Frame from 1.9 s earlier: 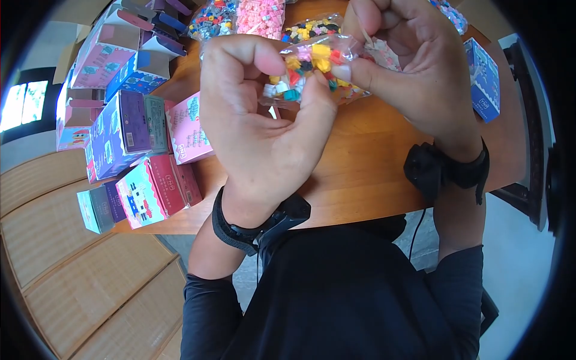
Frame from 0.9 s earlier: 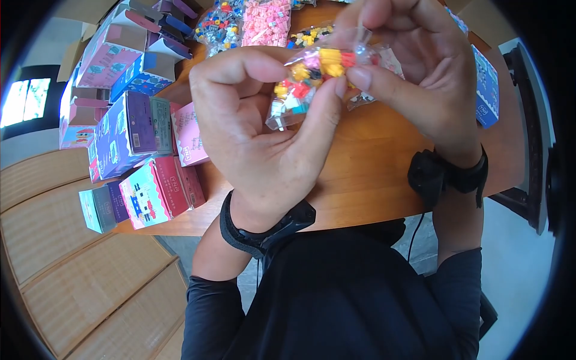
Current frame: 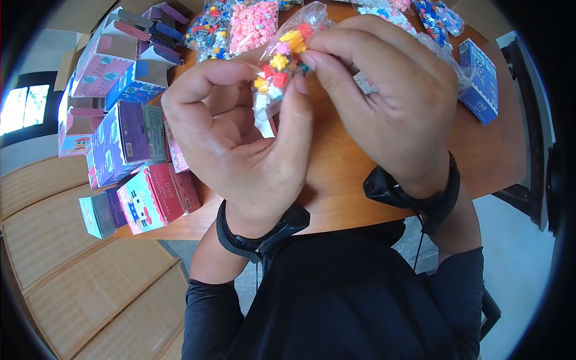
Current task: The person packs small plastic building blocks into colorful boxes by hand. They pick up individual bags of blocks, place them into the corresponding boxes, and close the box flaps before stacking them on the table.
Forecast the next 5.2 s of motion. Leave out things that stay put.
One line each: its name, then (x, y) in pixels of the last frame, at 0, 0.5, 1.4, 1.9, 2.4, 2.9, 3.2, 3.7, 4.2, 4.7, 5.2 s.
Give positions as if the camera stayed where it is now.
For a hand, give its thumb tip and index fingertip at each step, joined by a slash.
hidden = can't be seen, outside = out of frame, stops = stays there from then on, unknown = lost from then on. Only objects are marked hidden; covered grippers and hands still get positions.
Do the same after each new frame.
clear bag of red, yellow and white blocks: (286, 65) (284, 62) (300, 54) (306, 43) (314, 101) (317, 95) (320, 97) (350, 109) (355, 94) (349, 103) (342, 103)
left hand: (305, 81)/(226, 60) (293, 78)/(224, 62) (308, 83)/(239, 66) (284, 70)/(237, 28) (277, 61)/(275, 47) (269, 74)/(267, 53) (279, 76)/(291, 63) (300, 88)/(317, 90) (312, 86)/(322, 82) (312, 93)/(322, 93) (310, 90)/(314, 97)
right hand: (315, 50)/(319, 39) (332, 46)/(330, 33) (325, 48)/(333, 38) (321, 26)/outside (311, 63)/(299, 55) (306, 49)/(304, 66) (311, 36)/(315, 55) (327, 62)/(346, 80) (357, 77)/(329, 54) (354, 103)/(331, 76) (342, 98)/(326, 67)

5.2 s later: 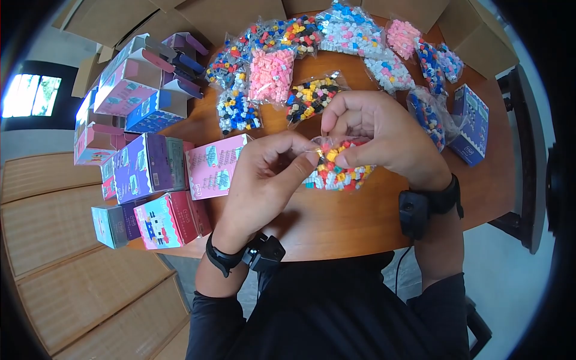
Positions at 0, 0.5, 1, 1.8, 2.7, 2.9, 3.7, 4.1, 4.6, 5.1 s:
clear bag of red, yellow and white blocks: (340, 166) (334, 171) (347, 175) (337, 173) (322, 192) (317, 197) (311, 194) (317, 189) (326, 195) (327, 190)
left hand: (316, 154)/(319, 158) (309, 162)/(310, 165) (323, 163)/(323, 163) (316, 157)/(315, 163) (309, 176)/(307, 179) (303, 187)/(302, 188) (295, 162)/(300, 172) (304, 163)/(308, 172) (312, 167)/(315, 174) (307, 165)/(305, 173)
right hand: (341, 162)/(331, 134) (327, 160)/(319, 128) (345, 174)/(331, 148) (333, 165)/(326, 149) (320, 186)/(316, 157) (314, 189)/(307, 167) (316, 185)/(297, 146) (323, 185)/(301, 137) (331, 180)/(311, 146) (325, 174)/(313, 153)

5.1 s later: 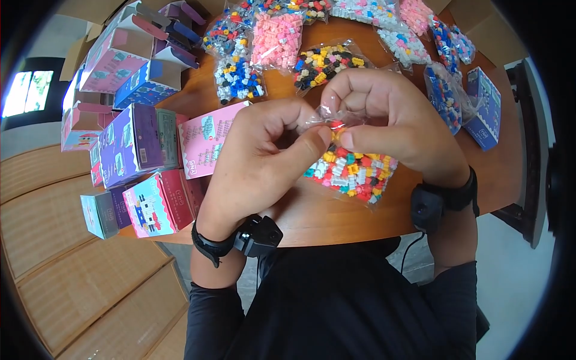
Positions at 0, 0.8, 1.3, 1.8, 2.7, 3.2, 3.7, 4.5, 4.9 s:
clear bag of red, yellow and white blocks: (349, 162) (345, 149) (344, 153) (356, 170) (357, 163) (355, 163) (347, 161) (359, 151) (356, 147)
left hand: (325, 131)/(322, 141) (324, 123)/(323, 130) (327, 130)/(331, 134) (338, 141)/(337, 150) (337, 139)/(333, 144) (334, 141)/(327, 151) (321, 146)/(320, 148) (322, 127)/(324, 124) (330, 137)/(326, 129)
right hand: (347, 142)/(332, 117) (345, 139)/(328, 105) (348, 136)/(330, 99) (353, 161)/(341, 119) (357, 145)/(345, 110) (351, 147)/(342, 107) (344, 142)/(340, 97) (362, 137)/(356, 79) (360, 135)/(356, 83)

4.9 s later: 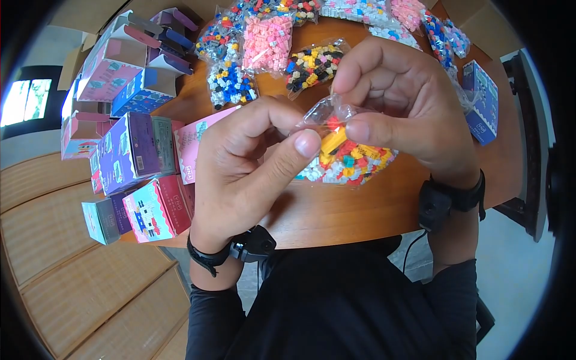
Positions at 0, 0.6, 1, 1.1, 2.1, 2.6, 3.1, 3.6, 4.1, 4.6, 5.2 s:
clear bag of red, yellow and white blocks: (344, 148) (334, 149) (335, 154) (334, 152) (337, 140) (331, 144) (323, 129) (311, 127) (312, 140) (316, 134) (310, 105)
left hand: (316, 139)/(314, 131) (321, 160)/(316, 135) (320, 161)/(321, 140) (318, 158)/(316, 136) (323, 149)/(318, 133) (321, 147)/(313, 137) (302, 130)/(295, 102) (280, 121)/(248, 73) (283, 122)/(249, 78) (278, 108)/(270, 72) (307, 119)/(302, 68)
right hand: (348, 136)/(342, 83) (349, 139)/(349, 80) (345, 136)/(350, 77) (345, 137)/(347, 75) (343, 141)/(345, 67) (338, 140)/(353, 80) (340, 121)/(335, 45) (341, 102)/(324, 69) (334, 112)/(329, 95) (333, 101)/(334, 92) (361, 55)/(339, 53)

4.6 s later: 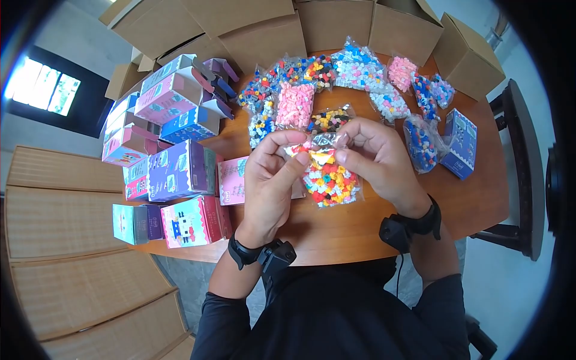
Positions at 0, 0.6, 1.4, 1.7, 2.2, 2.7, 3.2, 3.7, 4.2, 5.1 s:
clear bag of red, yellow and white blocks: (327, 173) (324, 156) (314, 159) (306, 168) (325, 140) (318, 133) (316, 118) (322, 124) (321, 124) (308, 138)
left hand: (306, 156)/(303, 134) (322, 163)/(321, 133) (308, 166)/(294, 132) (302, 171)/(279, 136) (311, 153)/(297, 128) (309, 152)/(262, 107) (276, 140)/(272, 108) (323, 150)/(309, 124) (315, 149)/(321, 136) (308, 149)/(314, 133)
right hand: (337, 154)/(339, 148) (355, 127)/(343, 124) (349, 144)/(354, 143) (343, 176)/(341, 170) (369, 139)/(367, 131) (352, 156)/(334, 120) (355, 141)/(347, 114) (352, 142)/(344, 109) (343, 144)/(337, 114) (330, 153)/(325, 129)

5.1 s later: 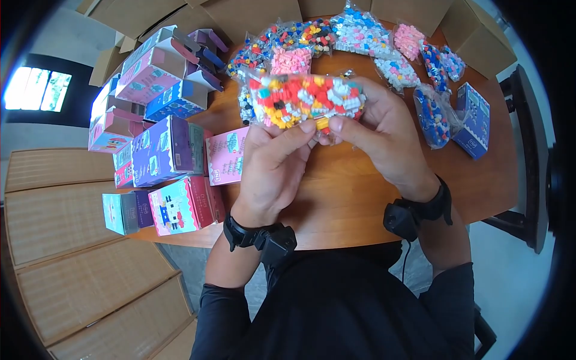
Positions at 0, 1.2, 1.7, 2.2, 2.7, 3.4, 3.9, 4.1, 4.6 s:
left hand: (305, 115)/(311, 96) (310, 116)/(307, 96) (313, 119)/(308, 103) (312, 119)/(314, 107) (316, 127)/(316, 113) (310, 123)/(309, 110) (318, 125)/(314, 108) (311, 128)/(311, 112) (309, 124)/(310, 111)
right hand: (332, 120)/(325, 92) (332, 120)/(327, 79) (342, 114)/(329, 75) (340, 113)/(331, 74) (343, 132)/(325, 77) (328, 119)/(320, 84) (337, 117)/(334, 76) (335, 118)/(332, 74) (333, 122)/(329, 77)

